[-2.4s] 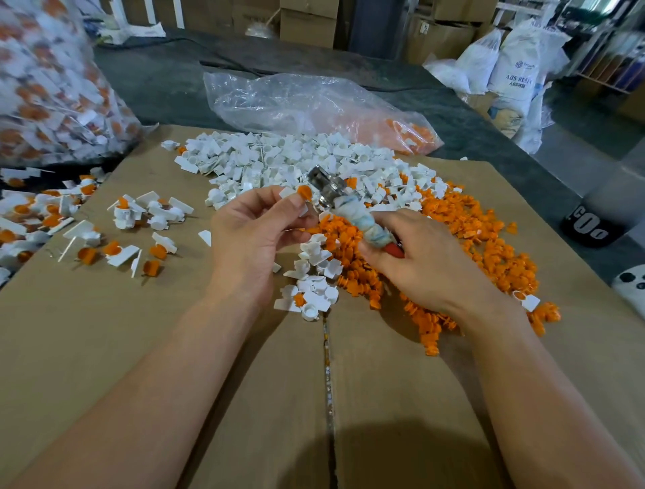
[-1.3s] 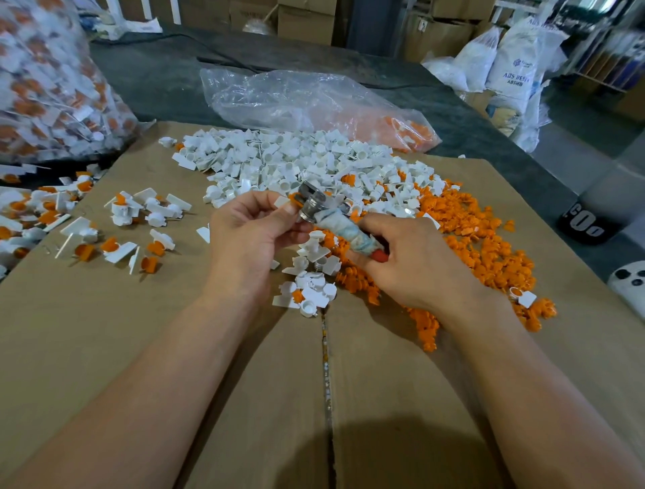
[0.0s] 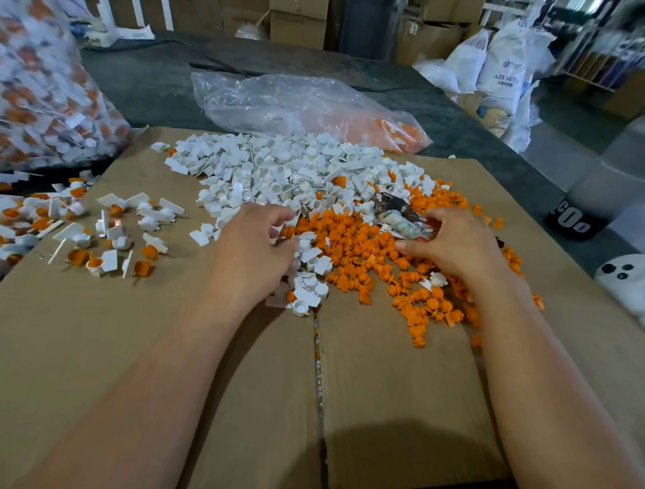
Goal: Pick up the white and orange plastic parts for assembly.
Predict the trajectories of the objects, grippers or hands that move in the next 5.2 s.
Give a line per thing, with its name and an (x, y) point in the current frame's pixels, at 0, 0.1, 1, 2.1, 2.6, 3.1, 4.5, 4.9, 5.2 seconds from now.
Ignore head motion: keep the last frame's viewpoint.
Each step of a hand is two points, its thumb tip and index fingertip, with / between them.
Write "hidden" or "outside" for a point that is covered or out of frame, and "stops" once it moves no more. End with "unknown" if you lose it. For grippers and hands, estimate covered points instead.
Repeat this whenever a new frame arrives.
pliers with taped red and black handles: (408, 224) (409, 224) (438, 231) stops
white plastic part: hidden hidden (291, 218) (319, 222) (320, 225) (327, 231) (319, 224) (318, 239) (315, 240)
orange plastic cap: hidden hidden hidden (335, 228) (333, 231) (336, 234) (332, 229) (329, 241) (325, 248)
left hand: (296, 233)/(294, 207) (306, 238)/(303, 211) (291, 225)/(297, 200) (318, 239)/(326, 220) (323, 245)/(331, 225) (330, 249)/(334, 231) (327, 245)/(332, 226) (322, 249)/(319, 245) (328, 256)/(318, 246)
right hand: (392, 240)/(423, 207) (391, 241)/(422, 209) (342, 261)/(332, 258) (337, 228)/(328, 203) (331, 236)/(331, 225) (334, 232)/(331, 223) (329, 242)/(328, 203) (323, 252)/(322, 216) (323, 255)/(318, 225)

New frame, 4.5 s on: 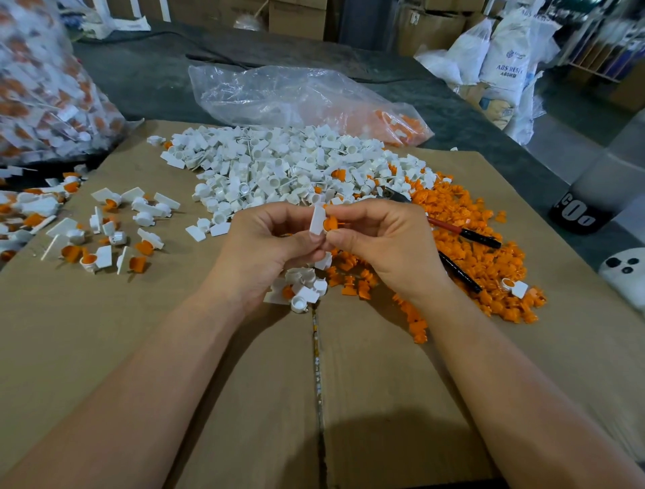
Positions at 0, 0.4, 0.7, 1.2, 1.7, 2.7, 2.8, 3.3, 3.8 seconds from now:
white plastic part: (317, 218) (316, 234) (313, 234) (312, 233) (314, 226) (313, 229) (312, 229) (313, 229) (312, 224)
orange plastic cap: (331, 224) (327, 236) (324, 242) (323, 241) (326, 233) (321, 232) (321, 232) (326, 235) (323, 228)
left hand: (325, 239)/(330, 221) (321, 244)/(317, 240) (327, 251)/(316, 241) (323, 246)/(315, 244) (324, 236)/(317, 236) (324, 238)/(311, 238) (322, 238)/(312, 238) (326, 242)/(316, 239) (322, 233)/(315, 230)
right hand: (328, 236)/(326, 197) (322, 247)/(320, 211) (321, 250)/(316, 220) (319, 252)/(317, 214) (323, 250)/(321, 195) (323, 249)/(316, 204) (320, 252)/(314, 203) (320, 244)/(321, 202) (329, 229)/(320, 203)

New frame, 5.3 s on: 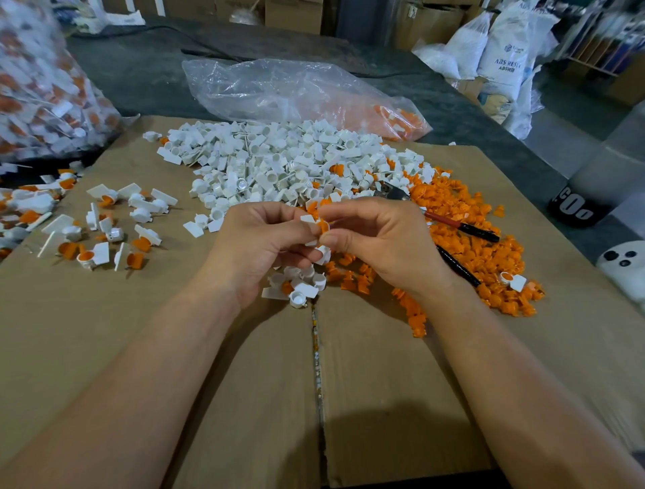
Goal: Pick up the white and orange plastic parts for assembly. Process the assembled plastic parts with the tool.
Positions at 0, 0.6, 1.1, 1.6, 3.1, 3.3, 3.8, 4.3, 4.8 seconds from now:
pliers with taped red and black handles: (433, 216) (411, 217) (411, 172) (348, 197) (324, 218) (334, 209) (404, 201) (407, 213) (406, 214)
white plastic part: (312, 223) (306, 218) (291, 203) (277, 189) (266, 195) (272, 194) (142, 174) (169, 198) (169, 198)
orange plastic cap: (324, 227) (315, 220) (302, 203) (289, 186) (276, 194) (283, 190) (128, 175) hidden hidden
left hand: (320, 231)/(315, 230) (313, 226)/(306, 222) (301, 211)/(294, 207) (288, 192)/(284, 190) (280, 203)/(278, 199) (285, 196)/(281, 194) (144, 176)/(159, 181) (239, 186)/(239, 184) (290, 214)/(279, 176)
right hand: (317, 232)/(315, 195) (407, 245)/(440, 215) (422, 207)/(417, 179) (352, 221)/(357, 181) (327, 243)/(345, 237) (330, 235)/(345, 213) (396, 226)/(424, 193) (394, 234)/(428, 209) (393, 236)/(423, 207)

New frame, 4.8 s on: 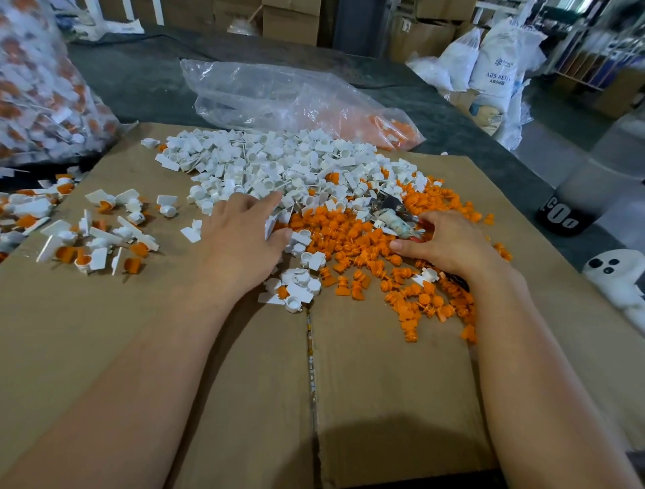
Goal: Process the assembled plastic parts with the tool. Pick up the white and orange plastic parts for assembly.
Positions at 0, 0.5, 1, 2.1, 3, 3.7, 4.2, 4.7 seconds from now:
pliers with taped red and black handles: (399, 222) (398, 217) (427, 227) stops
white plastic part: hidden hidden (277, 233) (298, 210) (313, 224) (318, 229) (311, 221) (310, 224)
orange plastic cap: hidden hidden hidden hidden (328, 219) (327, 230) (321, 225) (321, 231)
left hand: (286, 220)/(276, 183) (277, 229)/(286, 229) (284, 227)/(279, 220) (303, 224)/(306, 201) (316, 236)/(319, 211) (323, 241)/(325, 215) (313, 233)/(324, 221) (321, 235)/(325, 217)
right hand: (386, 243)/(416, 215) (390, 227)/(415, 209) (339, 226)/(340, 205) (329, 255)/(323, 251) (326, 218)/(329, 218) (324, 224)/(331, 236) (315, 228)/(315, 203) (313, 240)/(313, 211)

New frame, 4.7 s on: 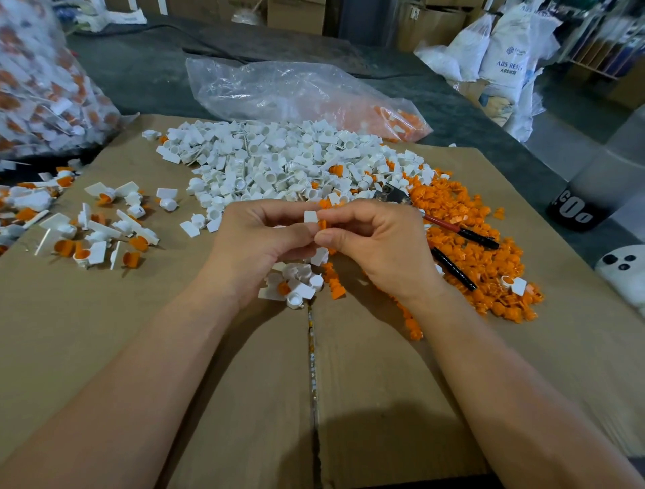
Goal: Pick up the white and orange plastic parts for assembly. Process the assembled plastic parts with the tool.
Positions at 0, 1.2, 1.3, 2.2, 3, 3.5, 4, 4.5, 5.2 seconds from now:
pliers with taped red and black handles: (435, 222) (435, 222) (435, 222) (435, 222) (435, 222) (435, 222) (409, 218) (410, 205) (340, 201)
white plastic part: (311, 218) (306, 225) (305, 223) (308, 220) (309, 226) (307, 224) (308, 224) (301, 216) (275, 186)
orange plastic cap: (322, 225) (318, 230) (315, 227) (320, 227) (322, 233) (318, 229) (318, 227) (311, 216) (288, 184)
left hand: (323, 229)/(327, 210) (314, 237)/(309, 234) (313, 235)/(306, 232) (316, 235)/(313, 230) (321, 241)/(318, 236) (313, 235)/(309, 231) (316, 235)/(311, 227) (310, 224)/(302, 215) (288, 188)/(281, 185)
right hand: (314, 235)/(314, 204) (313, 244)/(309, 197) (317, 243)/(307, 193) (309, 245)/(320, 214) (314, 241)/(312, 202) (335, 224)/(338, 191) (403, 247)/(437, 215) (418, 228)/(434, 212) (365, 232)/(353, 188)

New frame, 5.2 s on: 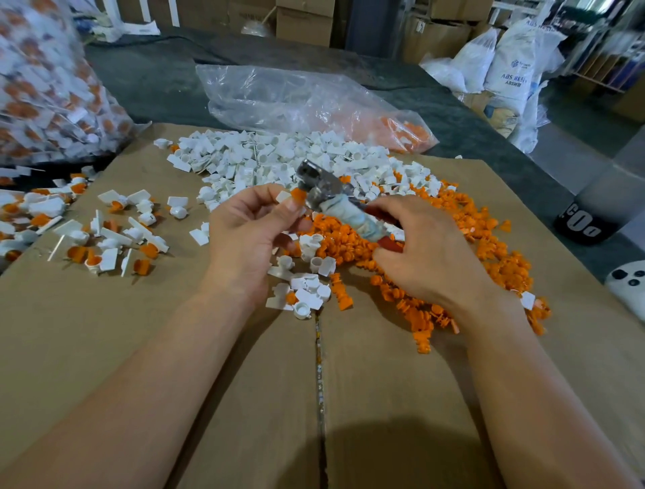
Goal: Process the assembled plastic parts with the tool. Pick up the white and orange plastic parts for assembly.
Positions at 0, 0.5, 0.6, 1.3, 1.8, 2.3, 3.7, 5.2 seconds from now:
pliers with taped red and black handles: (351, 214) (342, 220) (342, 220) (330, 228) (330, 226) (402, 210) stops
white plastic part: (285, 197) (278, 193) (278, 194) (271, 204) (273, 203) (136, 181) hidden hidden
orange plastic cap: (298, 196) (290, 189) (290, 190) (281, 203) (283, 202) (122, 184) hidden hidden
white plastic part: hidden hidden hidden hidden hidden hidden (313, 240) (333, 252)
orange plastic cap: hidden hidden hidden hidden hidden hidden (378, 248) (342, 251)
left hand: (298, 200)/(292, 197) (292, 197)/(286, 192) (291, 197)/(288, 194) (283, 209)/(281, 204) (284, 208)/(282, 205) (138, 184)/(155, 190) (308, 238)/(312, 227) (329, 249)/(334, 241)
right hand: (374, 244)/(361, 200) (362, 251)/(352, 223) (362, 251)/(352, 230) (352, 256)/(348, 248) (350, 255)/(349, 246) (395, 237)/(423, 195) (370, 251)/(377, 249) (338, 242)/(337, 243)

